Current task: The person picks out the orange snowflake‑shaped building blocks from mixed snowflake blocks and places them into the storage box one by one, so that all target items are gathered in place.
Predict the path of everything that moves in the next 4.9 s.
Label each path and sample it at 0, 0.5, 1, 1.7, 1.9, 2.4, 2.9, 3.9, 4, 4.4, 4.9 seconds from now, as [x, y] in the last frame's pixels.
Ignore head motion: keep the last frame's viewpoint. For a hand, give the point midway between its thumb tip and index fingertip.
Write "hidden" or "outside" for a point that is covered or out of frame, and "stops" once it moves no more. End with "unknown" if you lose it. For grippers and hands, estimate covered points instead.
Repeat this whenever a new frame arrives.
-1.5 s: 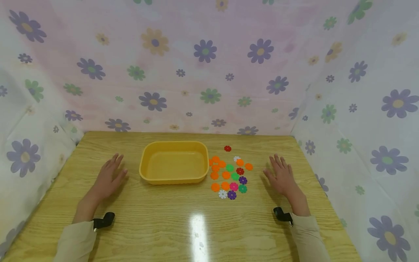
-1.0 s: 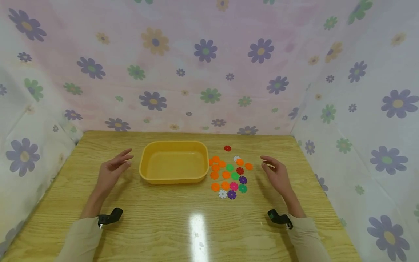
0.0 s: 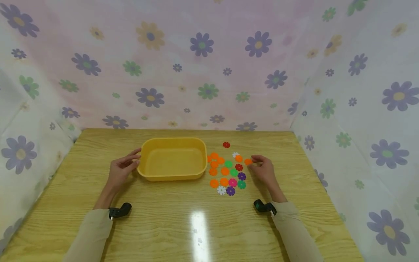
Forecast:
orange snowflake block: [248, 162] [247, 161] [248, 162] [247, 162] [245, 160] [230, 164] [210, 170] [181, 157] [179, 157] [169, 156] [161, 154]
right hand: [255, 162] [253, 161] [253, 162] [252, 160] [247, 160] [233, 166] [213, 173] [184, 159] [182, 158] [173, 155] [164, 153]

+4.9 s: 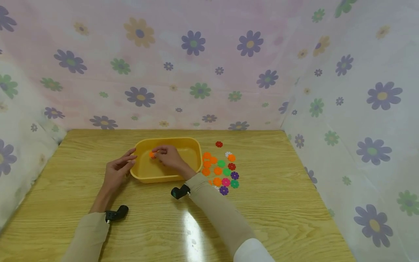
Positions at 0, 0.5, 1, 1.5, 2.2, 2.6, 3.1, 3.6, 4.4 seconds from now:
right hand: [155, 154] [155, 152] [156, 153] [155, 155] [153, 156] [153, 156] [152, 154] [157, 138] [235, 150]

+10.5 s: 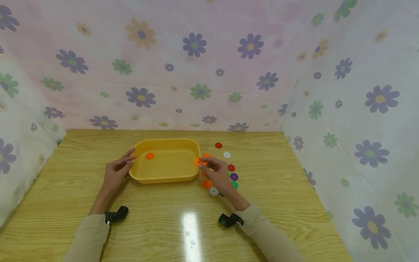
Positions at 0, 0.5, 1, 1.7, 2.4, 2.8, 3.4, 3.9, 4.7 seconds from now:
orange snowflake block: [198, 162] [188, 161] [181, 158] [167, 156] [159, 154] stops
right hand: [203, 164] [194, 162] [185, 158] [171, 156] [162, 153] [163, 153] [160, 155] stops

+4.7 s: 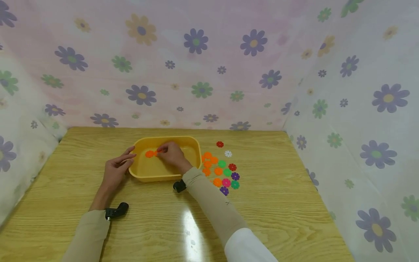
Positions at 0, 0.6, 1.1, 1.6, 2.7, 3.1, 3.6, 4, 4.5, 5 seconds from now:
right hand: [159, 154] [159, 155] [158, 152] [160, 144] [222, 165] [222, 169] stops

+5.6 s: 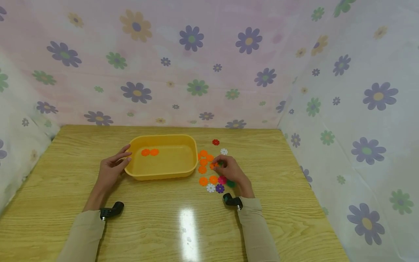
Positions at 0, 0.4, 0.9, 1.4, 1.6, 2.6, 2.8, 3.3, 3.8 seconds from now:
orange snowflake block: [213, 166] [213, 164] [211, 146] [189, 151] [181, 152] [164, 145] [164, 147] [165, 151] [164, 151]
right hand: [216, 167] [216, 163] [217, 147] [194, 152] [186, 154] [167, 145] [167, 147] [167, 151] [165, 152]

